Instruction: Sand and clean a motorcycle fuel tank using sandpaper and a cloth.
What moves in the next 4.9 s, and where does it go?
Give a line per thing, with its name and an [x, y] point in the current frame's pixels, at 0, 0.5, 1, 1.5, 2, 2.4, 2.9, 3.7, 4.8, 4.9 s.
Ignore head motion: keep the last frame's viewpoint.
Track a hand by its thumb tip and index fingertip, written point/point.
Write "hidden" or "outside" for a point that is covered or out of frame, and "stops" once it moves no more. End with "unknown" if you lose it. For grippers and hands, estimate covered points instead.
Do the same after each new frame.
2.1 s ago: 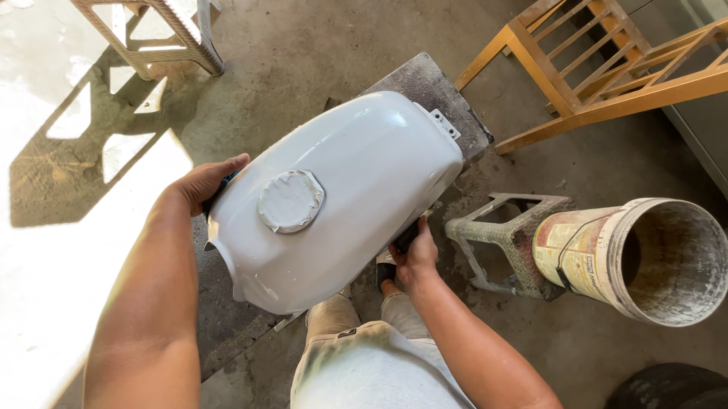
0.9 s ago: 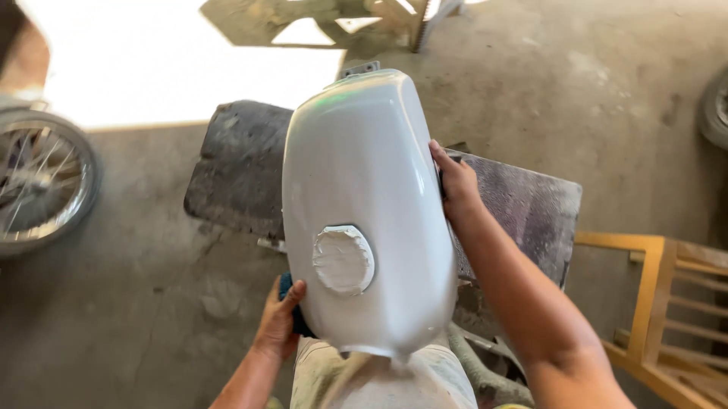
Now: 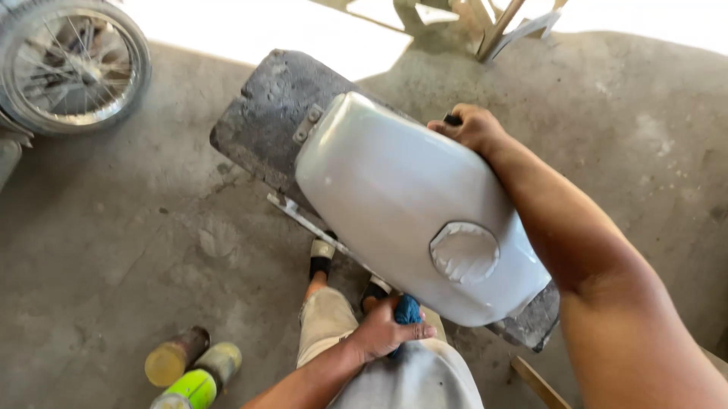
light grey motorcycle fuel tank: [419, 210] [437, 199] [436, 181] [432, 174] [459, 177] stops
blue cloth: [407, 311] [383, 236] [396, 112] [386, 105] [399, 196] [396, 227] outside outside outside outside
black sandpaper block: [453, 119] [583, 201] [553, 263] [564, 232] [497, 321] outside outside outside outside outside
left hand: [432, 328]/[421, 312] [403, 251]/[396, 235] [416, 128]/[412, 97] [406, 125]/[398, 87] [416, 255]/[436, 254] [410, 275]/[433, 278] outside outside outside outside
right hand: [430, 127]/[449, 129] [569, 190]/[570, 194] [537, 251]/[538, 254] [546, 220]/[552, 225] [488, 306]/[490, 310] outside/[473, 400] outside outside outside outside

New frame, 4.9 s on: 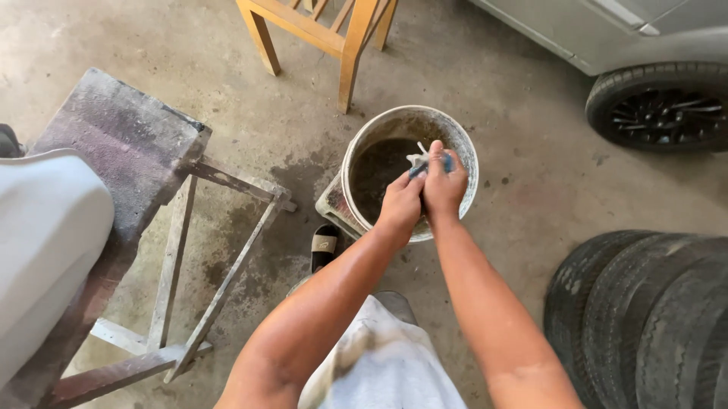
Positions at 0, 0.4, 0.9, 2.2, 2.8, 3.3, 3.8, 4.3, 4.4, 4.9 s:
blue cloth: [441, 164] [422, 178] [230, 279] [117, 172] [33, 259] outside outside outside outside outside
black sandpaper block: [416, 170] [376, 203] [205, 257] [175, 238] [144, 218] outside outside outside outside [5, 205]
left hand: [423, 172]/[432, 169] [379, 191]/[384, 190] [204, 259]/[219, 255] [92, 159]/[87, 139] [15, 255]/[18, 229] outside outside outside stops
right hand: [436, 142]/[431, 151] [439, 143]/[423, 158] [232, 246]/[223, 231] [174, 233]/[184, 222] [142, 217]/[147, 203] outside outside outside outside [7, 212]/[9, 203]

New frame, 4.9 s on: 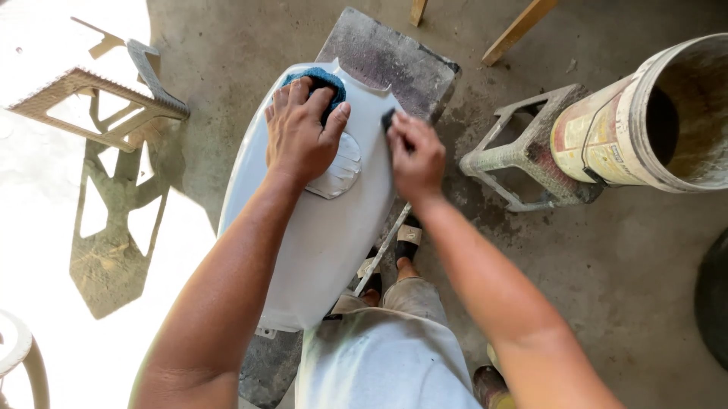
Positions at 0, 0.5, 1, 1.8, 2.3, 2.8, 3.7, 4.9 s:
blue cloth: [320, 85] [321, 83] [324, 80] [324, 80] [323, 82] [319, 83] [317, 76] [300, 76]
black sandpaper block: [390, 122] [409, 117] [413, 145] [411, 155] [388, 160] [390, 160] [346, 204] [403, 175]
left hand: [345, 107]/[332, 93] [347, 107]/[333, 94] [350, 105]/[334, 91] [349, 103]/[333, 89] [347, 106]/[334, 94] [345, 101]/[331, 91] [346, 98]/[332, 88] [326, 95]/[315, 87]
right hand: [392, 129]/[392, 119] [411, 120]/[413, 112] [414, 139]/[412, 131] [410, 156]/[413, 143] [398, 172]/[391, 164] [391, 184]/[384, 170] [353, 226]/[339, 212] [402, 177]/[404, 168]

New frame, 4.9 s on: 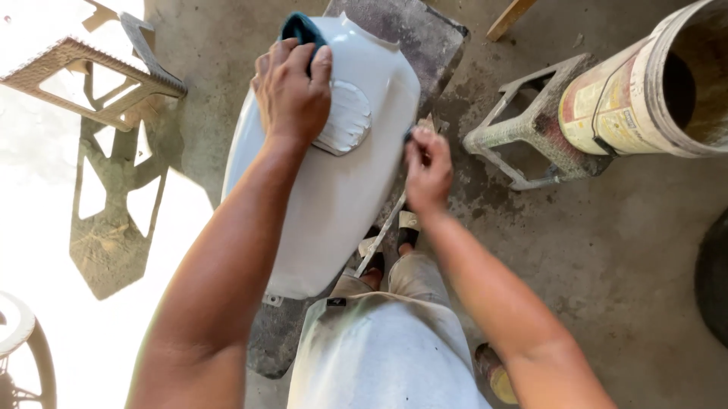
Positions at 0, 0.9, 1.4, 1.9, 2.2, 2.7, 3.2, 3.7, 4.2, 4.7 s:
blue cloth: [301, 32] [274, 128] [277, 135] [284, 130] [299, 131] [386, 184] [346, 273] [254, 282] [300, 296] [382, 160]
black sandpaper block: [409, 141] [360, 210] [349, 238] [341, 252] [366, 225] [373, 283] [394, 291] [398, 301] [370, 303] [390, 266]
left hand: [329, 52]/[317, 45] [309, 180]/[278, 148] [310, 182]/[280, 153] [321, 175]/[287, 147] [315, 168]/[304, 147] [373, 235]/[378, 202] [324, 289]/[332, 262] [234, 297]/[239, 284] [264, 294]/[274, 279] [370, 223]/[376, 193]
right hand: [408, 143]/[410, 133] [358, 212]/[364, 200] [345, 242]/[349, 231] [346, 244]/[344, 233] [365, 218]/[364, 207] [387, 279]/[383, 270] [405, 285]/[402, 276] [409, 296]/[405, 287] [382, 299]/[381, 290] [402, 261]/[399, 252]

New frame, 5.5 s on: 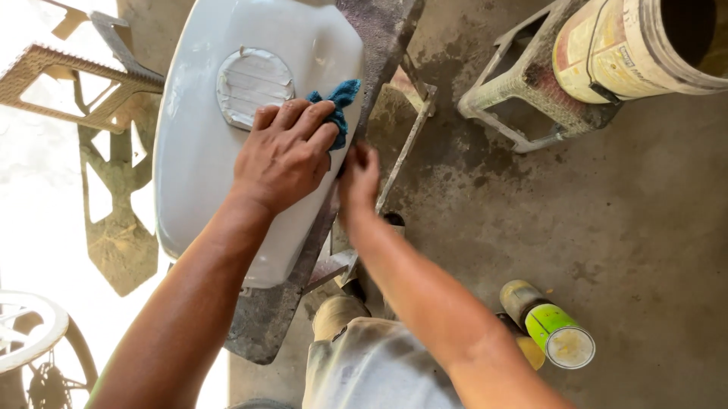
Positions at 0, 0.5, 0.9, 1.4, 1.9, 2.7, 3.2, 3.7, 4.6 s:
blue cloth: [334, 109] [330, 107] [257, 152] [221, 98] [221, 90] [224, 91] [220, 89] [224, 95] [220, 97]
black sandpaper block: [347, 162] [345, 167] [343, 170] [342, 174] [313, 205] [337, 167] [326, 162] [348, 128] [364, 131]
left hand: [322, 149]/[329, 131] [323, 150]/[326, 134] [237, 147]/[215, 141] [262, 118]/[186, 82] [259, 102]/[185, 81] [262, 105]/[186, 82] [260, 103]/[183, 83] [261, 109]/[188, 89] [258, 112]/[184, 88]
right hand: [351, 153]/[347, 143] [357, 128]/[356, 119] [348, 160]/[344, 150] [345, 161]/[351, 151] [316, 203]/[318, 189] [342, 168]/[345, 153] [324, 174]/[323, 165] [350, 132]/[354, 115] [366, 126]/[369, 116]

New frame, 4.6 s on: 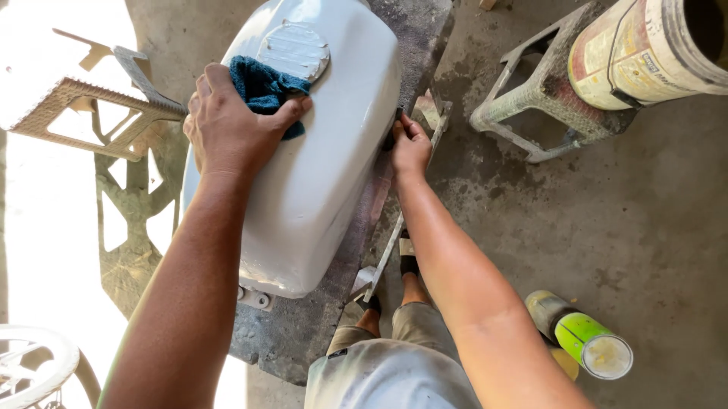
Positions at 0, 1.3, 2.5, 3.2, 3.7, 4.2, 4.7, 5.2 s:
black sandpaper block: [394, 127] [386, 157] [336, 264] [345, 257] [338, 262] [357, 225] [367, 192] [379, 162]
right hand: [397, 121]/[398, 112] [387, 156]/[385, 143] [341, 273]/[351, 236] [353, 253]/[355, 226] [336, 281]/[350, 241] [373, 208]/[366, 190] [379, 174]/[381, 160] [391, 155]/[385, 137]

